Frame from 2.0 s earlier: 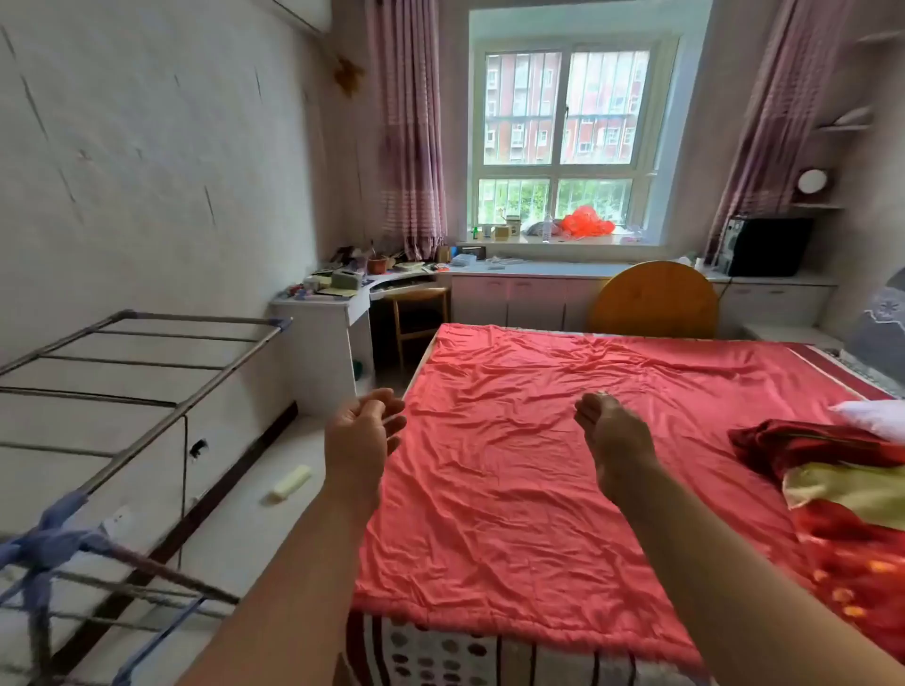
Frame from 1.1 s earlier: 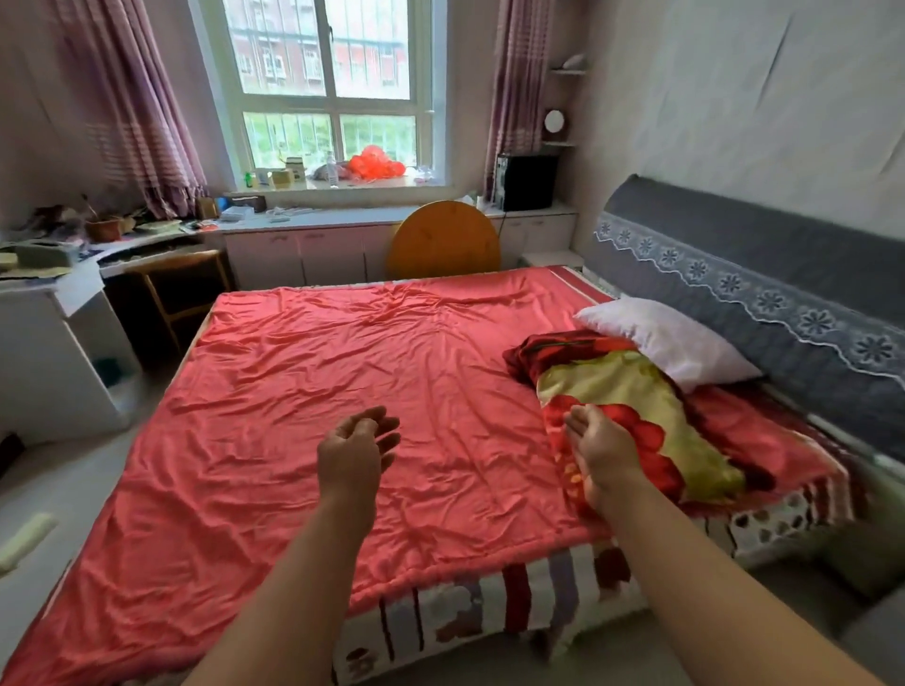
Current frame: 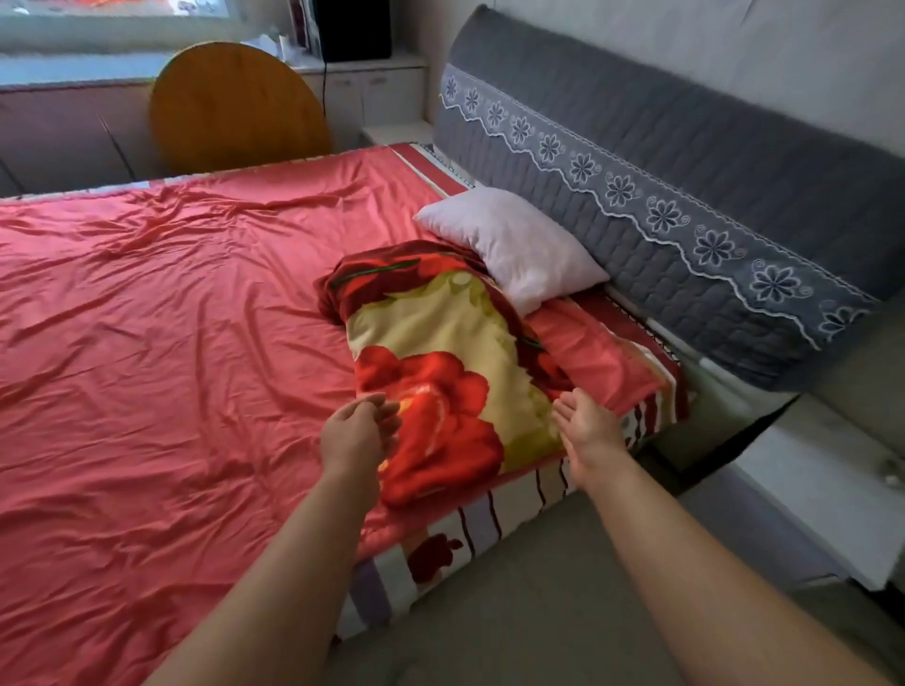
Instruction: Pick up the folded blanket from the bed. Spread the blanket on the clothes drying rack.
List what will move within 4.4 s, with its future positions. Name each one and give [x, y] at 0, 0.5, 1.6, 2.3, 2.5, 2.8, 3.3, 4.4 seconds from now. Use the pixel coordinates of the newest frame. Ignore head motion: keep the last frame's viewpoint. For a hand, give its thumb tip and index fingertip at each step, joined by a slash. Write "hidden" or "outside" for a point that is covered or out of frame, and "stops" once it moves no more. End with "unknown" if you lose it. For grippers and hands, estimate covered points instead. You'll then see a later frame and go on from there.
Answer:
red floral fleece blanket: [441, 365] [441, 365] [441, 365] [441, 365] [441, 365] [441, 365] [464, 312] [395, 284]
left hand: [372, 411]/[387, 397] [436, 400]/[440, 397] [443, 436]/[441, 461] [444, 421]/[448, 426] [447, 405]/[452, 408] [446, 367]/[444, 373] [440, 310]/[448, 309] [337, 110]/[329, 115]
right hand: [569, 395]/[556, 398] [561, 390]/[551, 401] [528, 413]/[522, 425] [529, 402]/[522, 410] [529, 387]/[521, 396] [534, 354]/[523, 361] [546, 276]/[537, 285] [574, 4]/[507, 61]

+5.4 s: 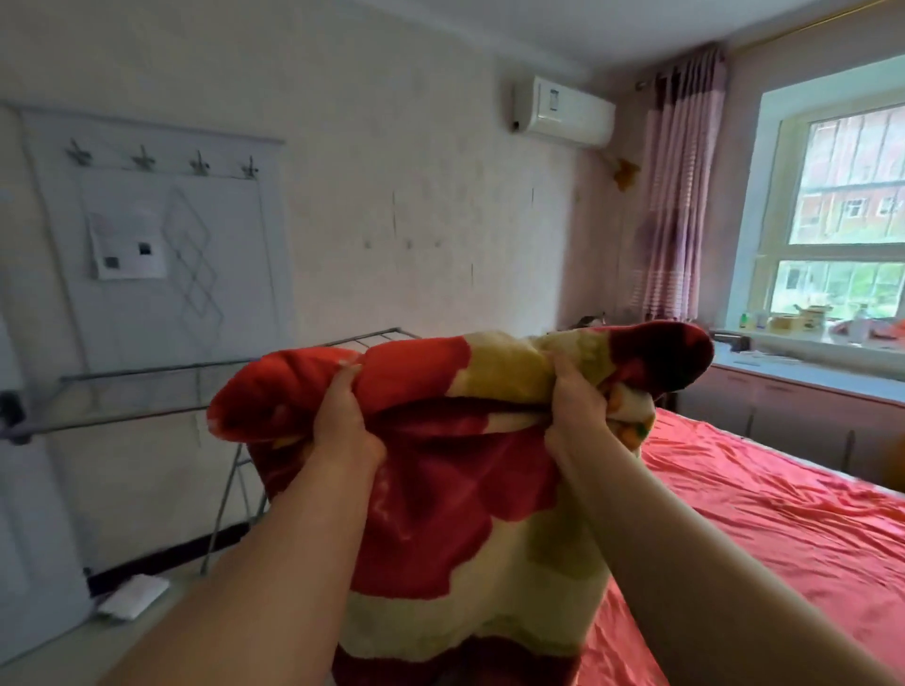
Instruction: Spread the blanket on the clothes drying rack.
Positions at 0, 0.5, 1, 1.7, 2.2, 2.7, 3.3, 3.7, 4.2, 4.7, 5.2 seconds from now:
red floral fleece blanket: [460, 509] [338, 482] [320, 431] [297, 376] [294, 313] [298, 285] [293, 309] [296, 340] [298, 374] [312, 376] [326, 389]
left hand: [370, 356]/[380, 365] [248, 363]/[263, 363] [246, 344]/[253, 344] [241, 301]/[246, 302] [242, 238]/[251, 238] [251, 216]/[255, 217] [254, 253]/[257, 254] [258, 287]/[261, 286] [260, 315]/[262, 317] [272, 307]/[271, 312] [294, 316]/[292, 324]
right hand: [549, 346]/[565, 374] [393, 341]/[408, 366] [356, 322]/[365, 340] [324, 289]/[335, 304] [319, 230]/[323, 238] [316, 210]/[320, 215] [307, 245]/[315, 251] [307, 276]/[314, 282] [306, 305]/[312, 314] [309, 306]/[313, 308] [341, 313]/[346, 315]

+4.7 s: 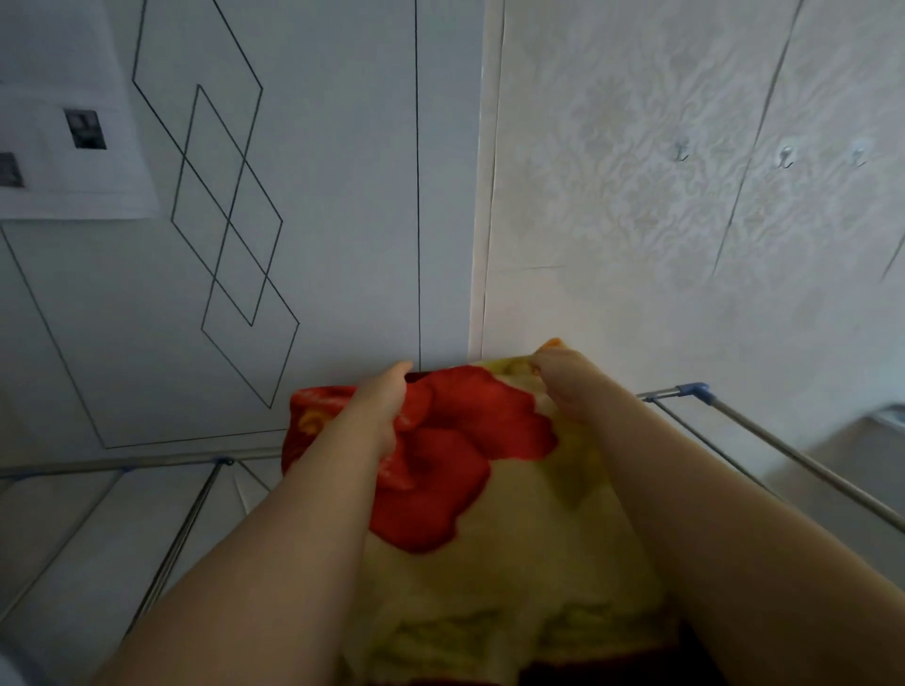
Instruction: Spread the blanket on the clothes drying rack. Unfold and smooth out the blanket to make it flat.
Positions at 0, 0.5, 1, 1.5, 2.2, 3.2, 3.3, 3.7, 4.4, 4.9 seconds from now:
red floral fleece blanket: [495, 545] [547, 669] [547, 669] outside outside outside outside outside [220, 624] [241, 620]
left hand: [408, 361]/[405, 366] [494, 481]/[476, 484] outside outside outside outside outside outside outside outside
right hand: [529, 362]/[534, 358] [712, 480]/[705, 466] outside outside outside outside outside [21, 647]/[245, 563] outside/[88, 384] outside/[54, 454]

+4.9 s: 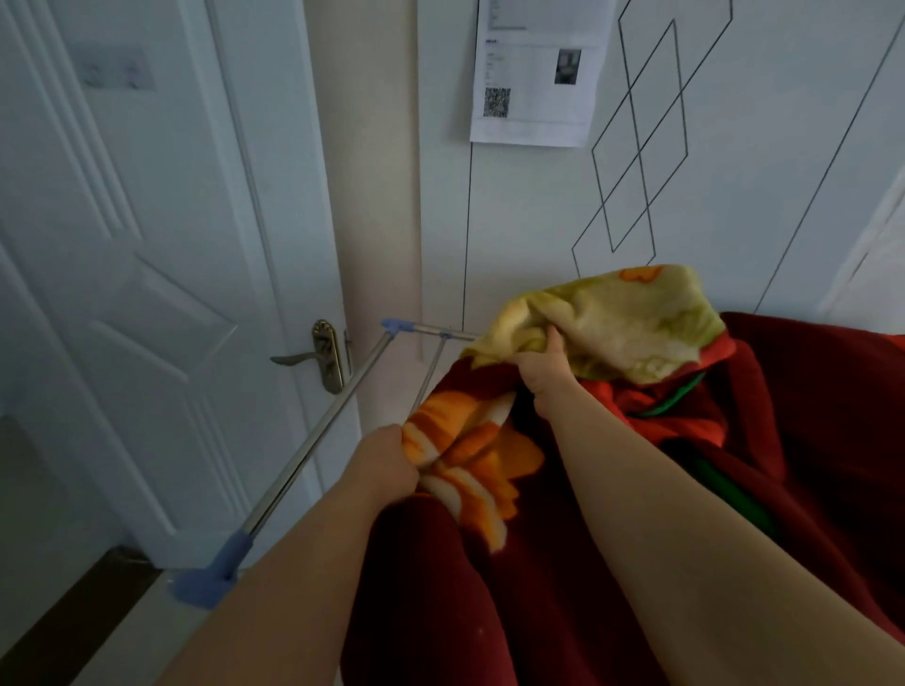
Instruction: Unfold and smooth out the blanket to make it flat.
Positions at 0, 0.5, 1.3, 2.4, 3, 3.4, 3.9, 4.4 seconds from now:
red floral fleece blanket: [594, 488] [624, 505] [611, 452] [576, 451] [659, 517] stops
left hand: [408, 462]/[411, 454] [442, 464]/[424, 450] [492, 393]/[455, 386] [433, 381]/[409, 348] [550, 357]/[517, 331] [746, 474]/[696, 431] outside outside
right hand: [496, 353]/[548, 323] [570, 390]/[576, 363] [570, 337]/[637, 356] [512, 327]/[523, 320] [656, 341]/[658, 343] outside outside outside

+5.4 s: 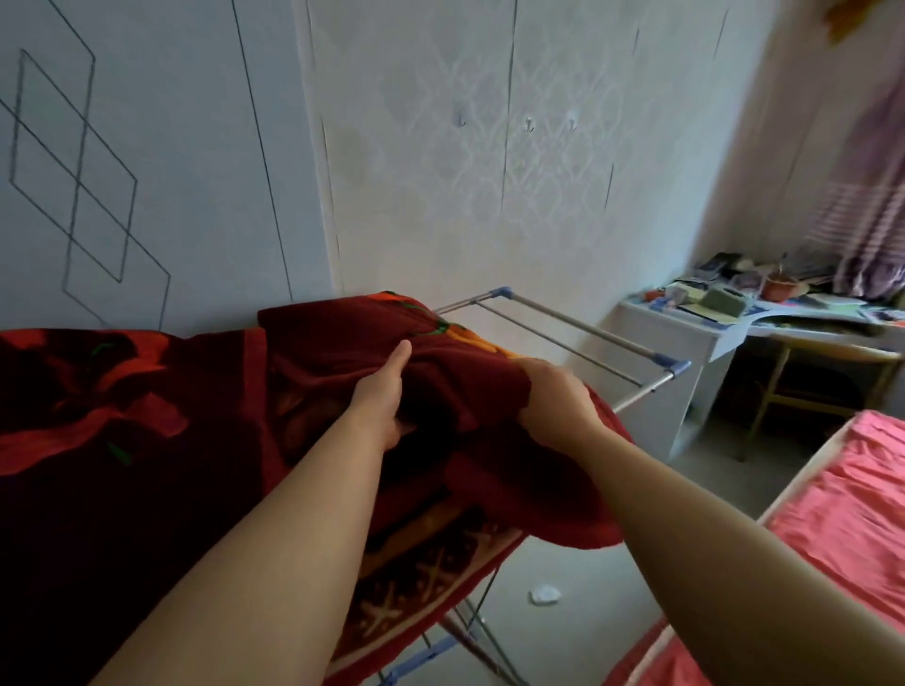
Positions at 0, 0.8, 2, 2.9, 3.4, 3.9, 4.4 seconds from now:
red floral fleece blanket: [311, 467] [447, 404] [554, 371] [548, 360] [575, 323] [582, 355] [574, 352]
left hand: [422, 334]/[413, 363] [515, 302]/[477, 278] [631, 294]/[600, 272] [531, 269]/[510, 270] [585, 245]/[572, 234] [605, 285]/[598, 286] [603, 293]/[607, 292]
right hand: [514, 406]/[499, 382] [635, 329]/[606, 308] [650, 316]/[671, 279] [649, 279]/[638, 280] [688, 280]/[677, 283] [683, 333]/[672, 337] [666, 329]/[673, 327]

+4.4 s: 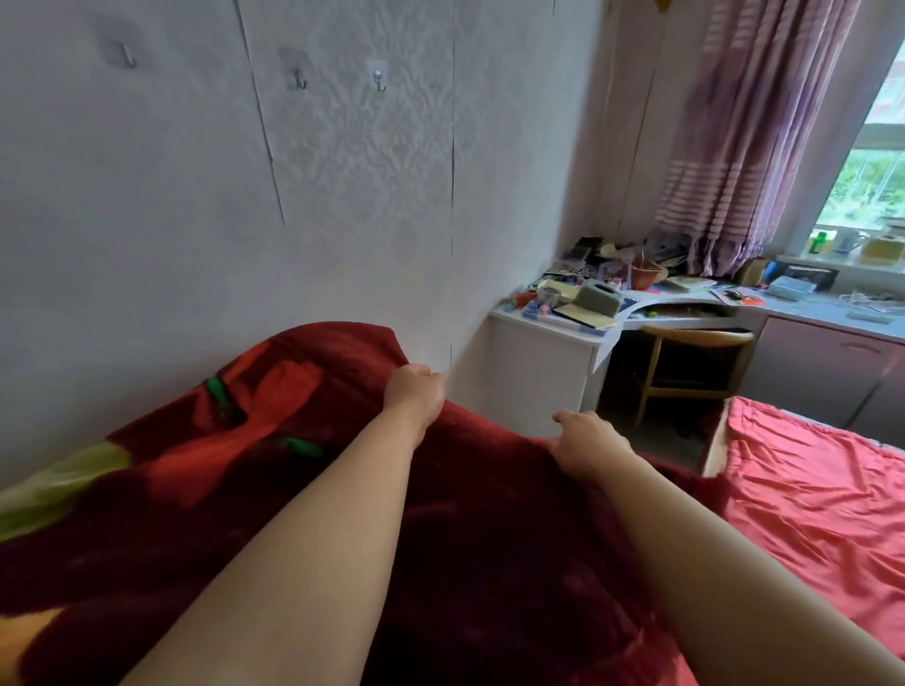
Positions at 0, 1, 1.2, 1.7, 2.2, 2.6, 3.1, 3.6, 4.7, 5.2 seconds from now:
red floral fleece blanket: [396, 523] [396, 523] [396, 523] outside outside outside hidden hidden hidden hidden
right hand: [550, 436]/[558, 420] outside unknown

